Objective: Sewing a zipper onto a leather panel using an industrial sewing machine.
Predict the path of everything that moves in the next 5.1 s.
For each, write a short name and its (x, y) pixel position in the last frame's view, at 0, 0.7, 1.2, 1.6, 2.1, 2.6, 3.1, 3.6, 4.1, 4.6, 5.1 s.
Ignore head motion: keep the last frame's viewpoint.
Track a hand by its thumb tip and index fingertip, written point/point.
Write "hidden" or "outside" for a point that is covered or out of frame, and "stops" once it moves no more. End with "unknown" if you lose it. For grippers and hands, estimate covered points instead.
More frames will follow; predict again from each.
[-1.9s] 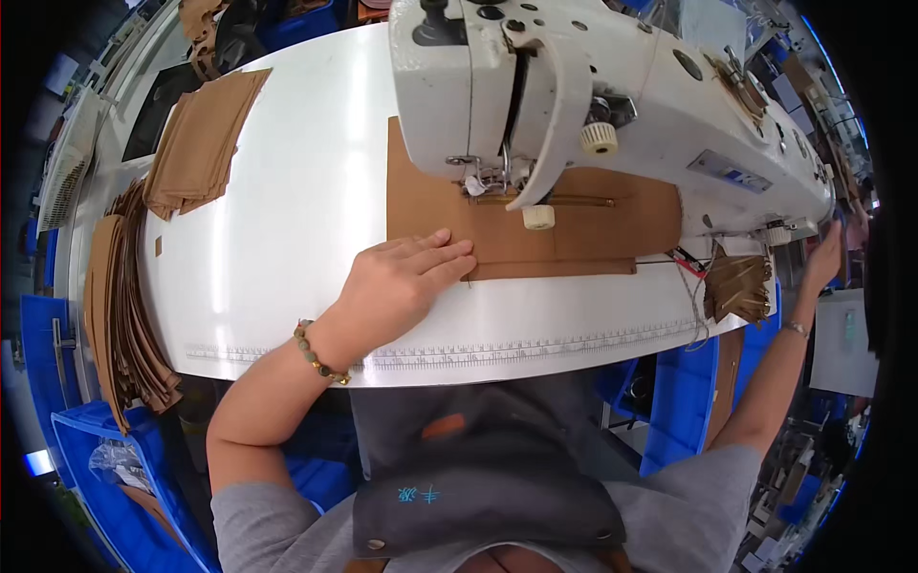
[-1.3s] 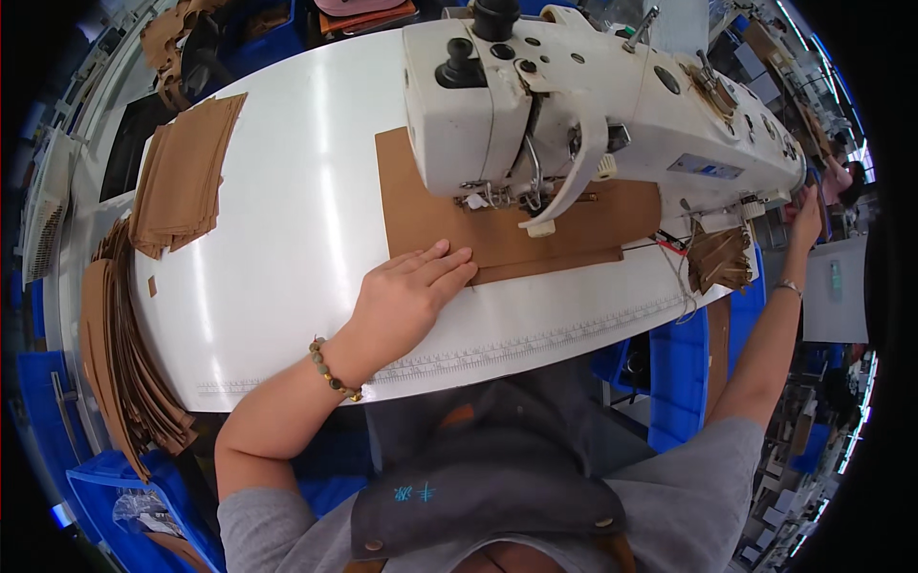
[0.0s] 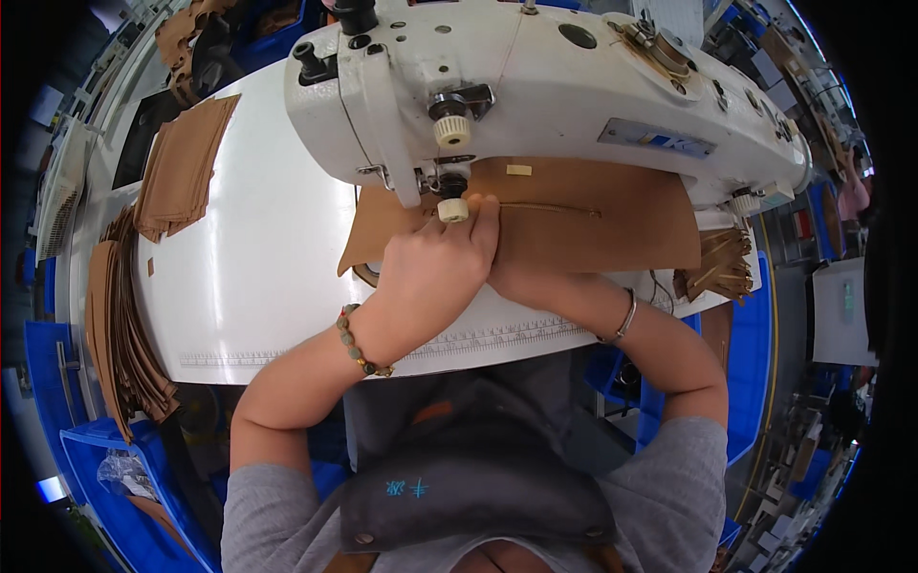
brown leather panel with gold zipper: (519, 212) (510, 199) (470, 198) (467, 200) (461, 197) (463, 191) (461, 188) (457, 191) (461, 197) (453, 195) (453, 191)
sewing machine handwheel: (805, 165) (805, 165) (805, 165) (805, 165) (805, 165) hidden hidden hidden hidden (823, 111) (819, 172)
left hand: (456, 243)/(481, 198) (410, 250)/(429, 219) (389, 244)/(399, 224) (374, 226)/(395, 213) (373, 277)/(368, 243) (406, 149)/(411, 125) (406, 149)/(406, 136) (378, 226)/(373, 190) (423, 253)/(421, 210) (432, 249)/(427, 209) (437, 248)/(431, 212)
right hand: (459, 248)/(463, 220) (508, 205)/(512, 181) (510, 273)/(518, 242) (481, 233)/(476, 211) (489, 230)/(452, 200) (487, 223)/(456, 196) (484, 231)/(454, 202) (448, 284)/(444, 207) (462, 287)/(445, 198) unknown

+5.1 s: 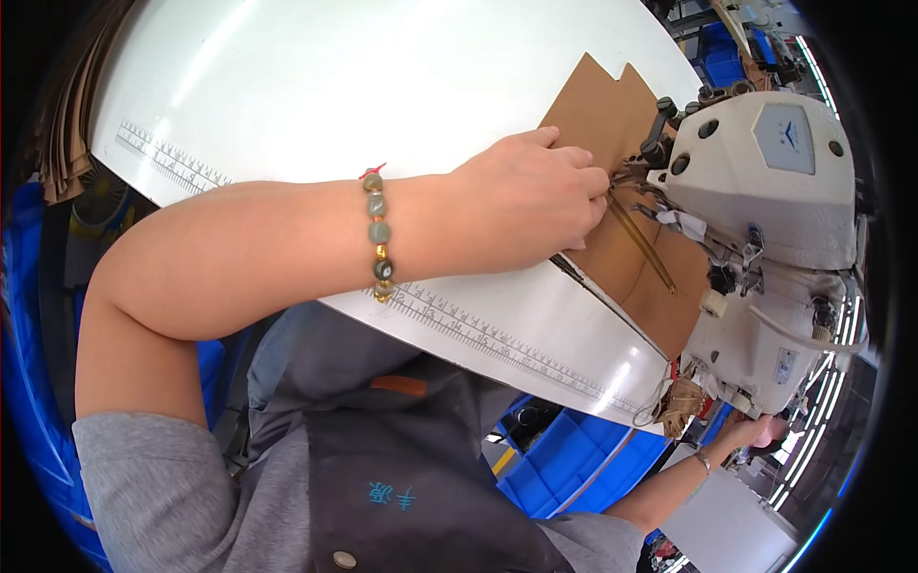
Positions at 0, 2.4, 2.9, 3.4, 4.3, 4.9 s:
sewing machine handwheel: (775, 415) hidden hidden (756, 407) (789, 408) (789, 408)
left hand: (565, 243)/(586, 206) (533, 199)/(574, 175) (537, 202)/(578, 175) (540, 215)/(579, 184) (549, 233)/(588, 197) (551, 228)/(588, 193)

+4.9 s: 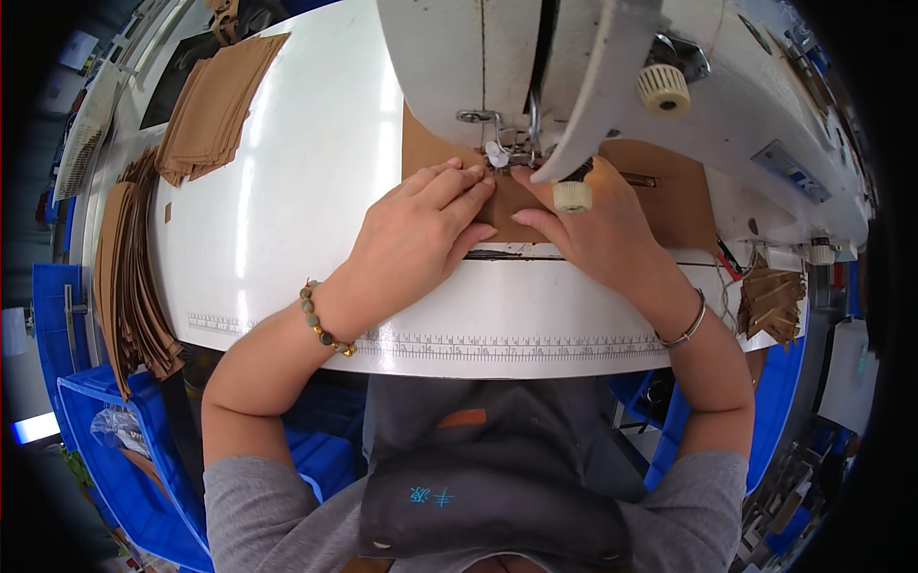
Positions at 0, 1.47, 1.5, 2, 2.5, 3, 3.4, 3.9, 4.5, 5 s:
brown leather panel with gold zipper: (556, 175) (560, 165) (559, 165) (555, 170) (554, 169) (572, 167) (582, 243) (533, 282) stops
left hand: (481, 230)/(489, 181) (484, 219)/(490, 182) (485, 219)/(491, 182) (482, 221)/(485, 181) (482, 216)/(488, 175) (527, 254)/(540, 216) (566, 295)/(583, 241) (463, 241)/(471, 188) (486, 278)/(481, 189) (490, 278)/(486, 191)

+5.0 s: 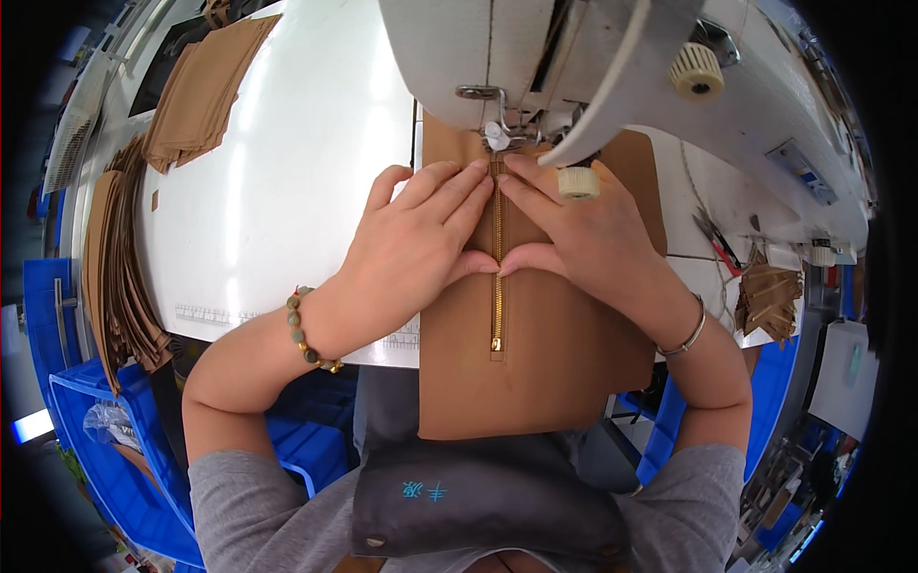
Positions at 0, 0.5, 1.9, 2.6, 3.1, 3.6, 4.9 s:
brown leather panel with gold zipper: (531, 275) (531, 278) (532, 260) (537, 255) (540, 260) (540, 257) (557, 243)
left hand: (485, 266)/(482, 175) (478, 264)/(489, 177) (477, 250)/(484, 164) (420, 223)/(416, 169) (461, 340)/(481, 322) (465, 371)/(477, 349) (468, 376)/(481, 345)
right hand: (510, 263)/(518, 193) (510, 265)/(517, 191) (509, 249)/(518, 156) (524, 390)/(497, 351) (553, 393)/(518, 350) (526, 412)/(508, 356) (586, 240)/(583, 205)

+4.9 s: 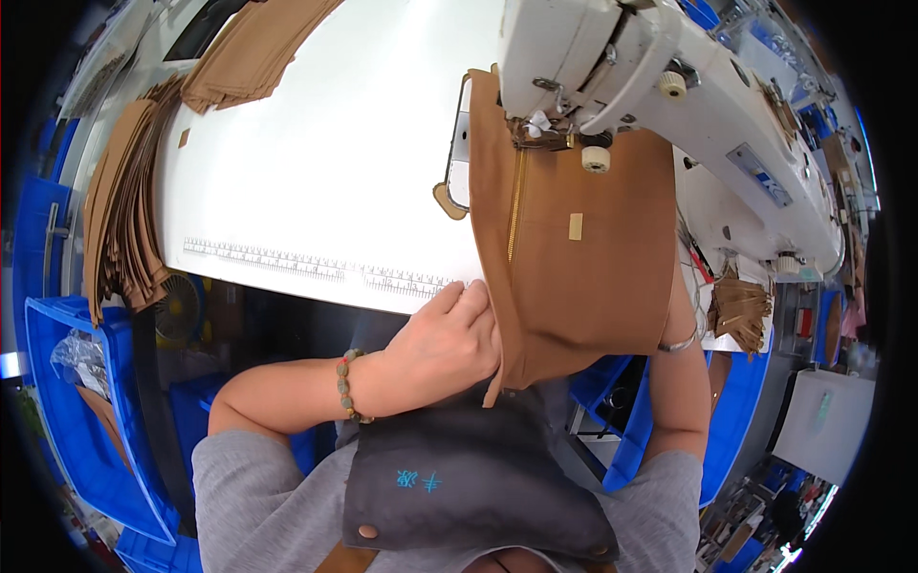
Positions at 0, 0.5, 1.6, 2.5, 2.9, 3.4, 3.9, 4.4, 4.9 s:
brown leather panel with gold zipper: (559, 232) (558, 236) (538, 243) (540, 237) (541, 237) (541, 238) (543, 209) (547, 186) (546, 185)
left hand: (470, 340)/(486, 310) (463, 345)/(487, 315) (460, 361)/(488, 330) (479, 296)/(496, 230) (483, 302)/(499, 223) (479, 311)/(502, 224) (486, 272)/(505, 188) (496, 233)/(510, 153) (486, 258)/(498, 189)
right hand: (582, 237)/(582, 207) (576, 218)/(578, 192) (543, 336)/(548, 301) (515, 342)/(518, 291) (509, 320)/(520, 240) (511, 325)/(519, 240) (513, 285)/(522, 202) (513, 244)/(526, 173) (515, 261)/(527, 201)

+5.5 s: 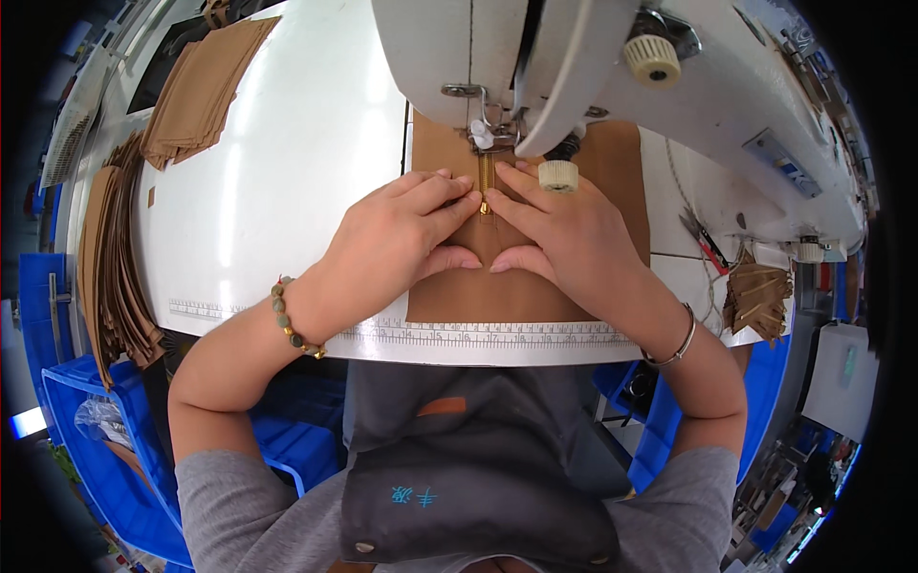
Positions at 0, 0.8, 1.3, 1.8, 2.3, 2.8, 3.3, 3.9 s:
brown leather panel with gold zipper: (522, 175) (521, 150) (520, 150) (520, 155) (519, 157) (518, 148) (519, 143) (519, 140)
left hand: (466, 266)/(476, 195) (470, 232)/(473, 172) (473, 237)/(474, 175) (472, 259)/(474, 181) (471, 258)/(473, 186) (473, 244)/(474, 171) (474, 230)/(472, 166) (477, 227)/(471, 162)
right hand: (499, 269)/(496, 201) (501, 223)/(501, 172) (503, 221)/(501, 170) (511, 226)/(505, 175) (491, 243)/(490, 184) (494, 230)/(490, 172) (496, 219)/(492, 162) (497, 215)/(493, 161)

